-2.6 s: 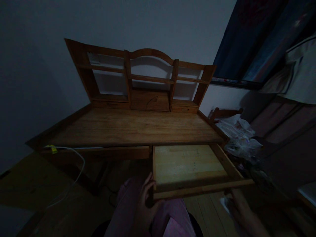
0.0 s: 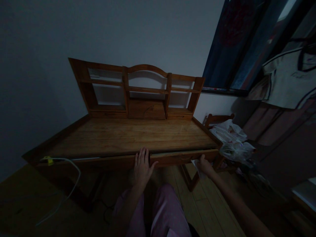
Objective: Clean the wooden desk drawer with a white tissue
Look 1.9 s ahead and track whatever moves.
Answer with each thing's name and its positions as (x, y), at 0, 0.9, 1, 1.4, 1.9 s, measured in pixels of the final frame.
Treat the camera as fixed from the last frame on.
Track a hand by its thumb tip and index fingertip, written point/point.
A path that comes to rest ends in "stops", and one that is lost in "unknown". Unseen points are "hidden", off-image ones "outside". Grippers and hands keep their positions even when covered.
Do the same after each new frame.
white tissue: (197, 166) (194, 162) (194, 164) (188, 160) (185, 138)
left hand: (156, 161)/(148, 149) (153, 155)/(147, 151) (151, 153)/(147, 151) stops
right hand: (199, 161)/(201, 159) (194, 157)/(198, 154) (196, 160)/(196, 156) (191, 158)/(189, 158) (186, 140)/(188, 135)

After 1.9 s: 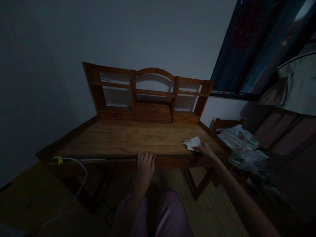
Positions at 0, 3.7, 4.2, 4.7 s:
left hand: (154, 157)/(154, 156) (184, 137)/(183, 138) (199, 165)/(195, 151) (155, 156)/(153, 147)
right hand: (193, 146)/(195, 141) (229, 148)/(228, 141) unknown

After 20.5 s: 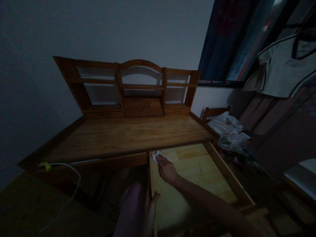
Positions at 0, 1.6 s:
right hand: (159, 168)/(156, 157) (155, 164)/(150, 154)

